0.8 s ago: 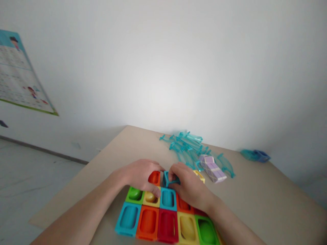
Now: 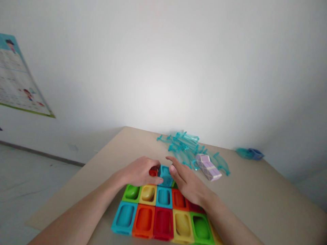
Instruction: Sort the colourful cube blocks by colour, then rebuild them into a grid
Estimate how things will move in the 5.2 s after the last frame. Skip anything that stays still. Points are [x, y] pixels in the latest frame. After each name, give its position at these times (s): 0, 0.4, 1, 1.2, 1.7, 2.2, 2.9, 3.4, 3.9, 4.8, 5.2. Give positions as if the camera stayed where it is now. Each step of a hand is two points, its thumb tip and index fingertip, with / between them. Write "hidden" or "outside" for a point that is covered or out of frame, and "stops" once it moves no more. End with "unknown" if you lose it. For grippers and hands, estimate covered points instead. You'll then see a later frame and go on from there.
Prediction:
light blue cube block: [166, 175] [158, 155] [159, 155] [159, 155] [162, 164] [162, 163] [162, 170] [151, 163] [158, 162] [151, 156] [153, 159]
light blue cube block: [164, 197] [164, 197] [164, 197] [164, 200] [163, 200] [164, 194] [177, 162] [170, 167] [172, 166] [163, 155] [164, 158]
left hand: [163, 180]/[155, 175] [157, 156]/[154, 158] [159, 157]/[153, 158] [159, 157]/[153, 158] [161, 170]/[154, 166] [162, 170]/[155, 167] [165, 181]/[156, 171] [161, 172]/[160, 165] [162, 173]/[159, 175] [157, 163]/[159, 159] [158, 165]/[160, 161]
right hand: [170, 167]/[166, 158] [175, 167]/[170, 157] [161, 216]/[165, 197] [161, 215]/[169, 197] [161, 203]/[170, 196] [164, 199]/[172, 196] [183, 154]/[185, 162] [174, 156]/[177, 174] [175, 157]/[174, 171] [178, 186]/[175, 183] [177, 213]/[170, 191]

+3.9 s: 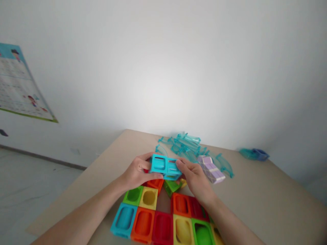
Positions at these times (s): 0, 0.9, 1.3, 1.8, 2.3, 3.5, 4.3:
light blue cube block: [159, 165] [152, 159] [154, 161] [153, 162] [153, 161] [152, 161] [143, 155]
light blue cube block: [173, 169] [164, 158] [165, 161] [163, 160] [162, 160] [161, 156] [159, 156]
light blue cube block: [124, 220] [124, 220] [124, 220] [124, 220] [124, 220] [162, 169] [183, 165]
left hand: [162, 176]/[160, 178] [158, 166]/[160, 161] [159, 168]/[161, 164] [157, 168]/[161, 163] [157, 167]/[159, 165] [158, 168]/[157, 168] [151, 161]/[150, 163]
right hand: [176, 160]/[175, 174] [180, 190]/[176, 187] [179, 218]/[171, 195] [180, 206]/[178, 194] [187, 203]/[179, 194] [163, 164]/[166, 166] [184, 161]/[189, 161]

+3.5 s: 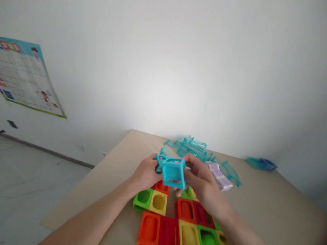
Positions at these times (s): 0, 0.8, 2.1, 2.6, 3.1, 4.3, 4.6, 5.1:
light blue cube block: [160, 164] [156, 158] [165, 161] [164, 158] [164, 158] [163, 163] [164, 166] [253, 192]
light blue cube block: [169, 160] [180, 161] [190, 166] [195, 166] [197, 168] [195, 171] [196, 174] [284, 207]
light blue cube block: [174, 174] [197, 172] [200, 166] [197, 170] [202, 172] [206, 175] [208, 177] [307, 217]
left hand: [166, 172]/[165, 172] [161, 165]/[159, 166] [169, 170]/[168, 163] [170, 168]/[168, 167] [169, 171]/[169, 169] [168, 176]/[165, 172] [169, 179]/[168, 172] [172, 188]/[179, 179]
right hand: [176, 169]/[178, 171] [195, 167]/[200, 167] [194, 163]/[192, 161] [192, 167]/[187, 162] [184, 183]/[191, 161] [183, 181]/[189, 163] [182, 181]/[185, 162] [277, 210]/[278, 198]

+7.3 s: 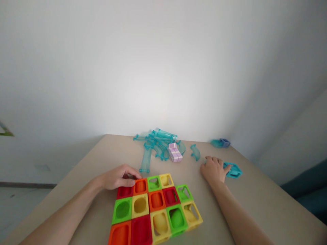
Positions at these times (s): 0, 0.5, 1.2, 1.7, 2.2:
grid of red, orange, yellow and green cubes: [154, 204] [154, 204] [154, 204] [154, 204] [151, 197]
long clear teal track piece: [146, 160] [146, 160] [136, 148] [131, 151] [131, 151]
left hand: [137, 185]/[144, 185] [139, 180]/[148, 172] [131, 156]/[132, 150] [137, 180]/[137, 181] [140, 175]/[140, 175]
right hand: [207, 164]/[207, 159] [201, 160]/[201, 155] [190, 160]/[185, 159] [186, 164]/[182, 163] [148, 175]/[147, 171]

